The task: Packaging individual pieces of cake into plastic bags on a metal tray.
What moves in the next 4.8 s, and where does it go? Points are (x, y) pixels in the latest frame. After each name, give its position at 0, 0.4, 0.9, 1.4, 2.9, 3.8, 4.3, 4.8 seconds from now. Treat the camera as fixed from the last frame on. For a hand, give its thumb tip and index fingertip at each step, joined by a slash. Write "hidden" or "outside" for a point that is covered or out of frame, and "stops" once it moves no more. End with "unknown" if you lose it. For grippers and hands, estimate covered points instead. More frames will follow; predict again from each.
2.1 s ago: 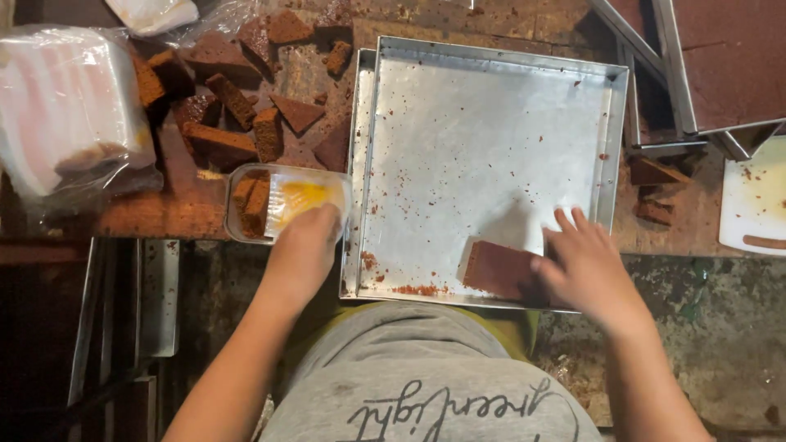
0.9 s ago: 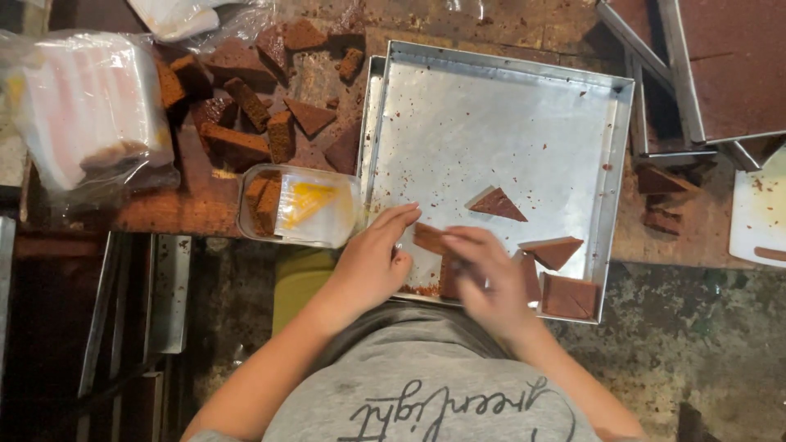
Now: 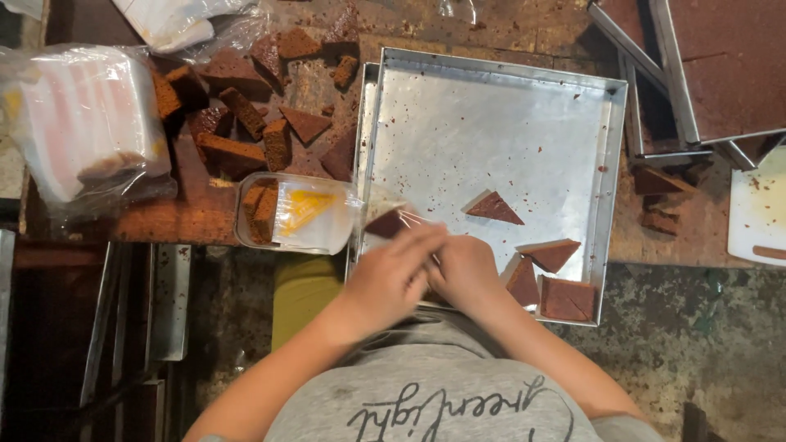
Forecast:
triangular brown cake piece: (493, 207) (483, 204) (407, 224) hidden hidden hidden hidden hidden
triangular brown cake piece: (469, 268) (469, 268) (469, 268) (469, 268) (416, 253) hidden hidden hidden
triangular brown cake piece: (448, 290) (448, 290) (448, 290) (448, 290) (448, 290) (449, 277) (484, 237) (533, 254)
triangular brown cake piece: (550, 254) (550, 254) (550, 254) (550, 254) (550, 254) (550, 254) (550, 254) (529, 248)
small clear plastic bag: hidden (313, 215) (375, 241) (438, 266) hidden hidden hidden hidden
small clear plastic bag: hidden hidden hidden hidden hidden (415, 252) (429, 262) (522, 251)
left hand: (418, 270)/(447, 237) (335, 250)/(338, 244) (373, 247)/(387, 213) (416, 280)/(445, 253) (419, 261)/(424, 222) (409, 242)/(401, 235) (414, 249)/(439, 235) (469, 273)/(465, 259)
right hand: (426, 255)/(438, 263) (500, 206)/(479, 182) (426, 244)/(417, 206) (452, 257)/(443, 260) (445, 270)/(422, 248) (448, 299)/(438, 255) (502, 255)/(501, 226) (542, 256)/(523, 228)

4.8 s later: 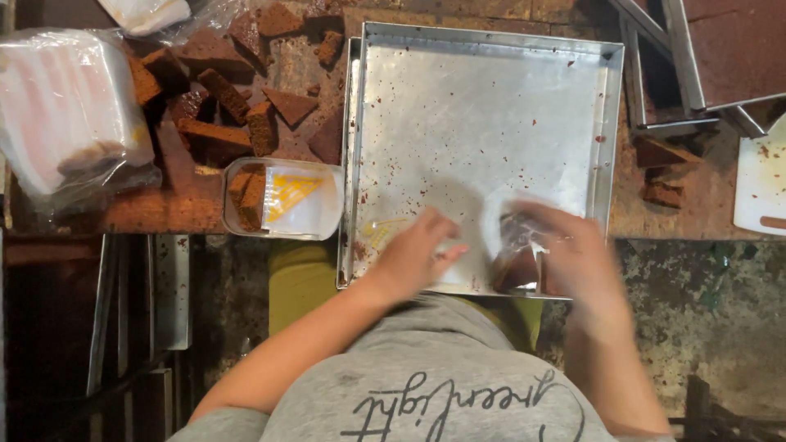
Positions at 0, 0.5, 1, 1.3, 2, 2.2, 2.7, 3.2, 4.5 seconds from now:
triangular brown cake piece: (522, 225) (506, 222) (432, 219) hidden hidden hidden hidden hidden hidden
triangular brown cake piece: (517, 269) (517, 269) (517, 269) (517, 269) (385, 232) (372, 231) (432, 230) (402, 200) hidden
triangular brown cake piece: (574, 271) (574, 271) (574, 271) (574, 271) (574, 271) (574, 271) (574, 271) (574, 271) (421, 216)
small clear plastic bag: hidden (416, 246) (445, 228) hidden hidden hidden hidden hidden hidden
small clear plastic bag: hidden hidden hidden (302, 201) (353, 227) (365, 235) (356, 244) (411, 205) hidden
left hand: (460, 254)/(456, 240) (417, 238)/(422, 228) (426, 277)/(459, 264) (324, 241)/(334, 226) (353, 232)/(367, 186) (358, 243)/(385, 193) (348, 240)/(364, 224) (411, 275)/(441, 242) (330, 223)/(350, 203)
right hand: (534, 233)/(514, 205) (511, 236)/(518, 220) (458, 227)/(454, 204) (506, 202)/(493, 176) (421, 245)/(408, 227) (417, 254)/(382, 237) (461, 242)/(440, 228) (437, 226)/(443, 207) (437, 233)/(434, 210)

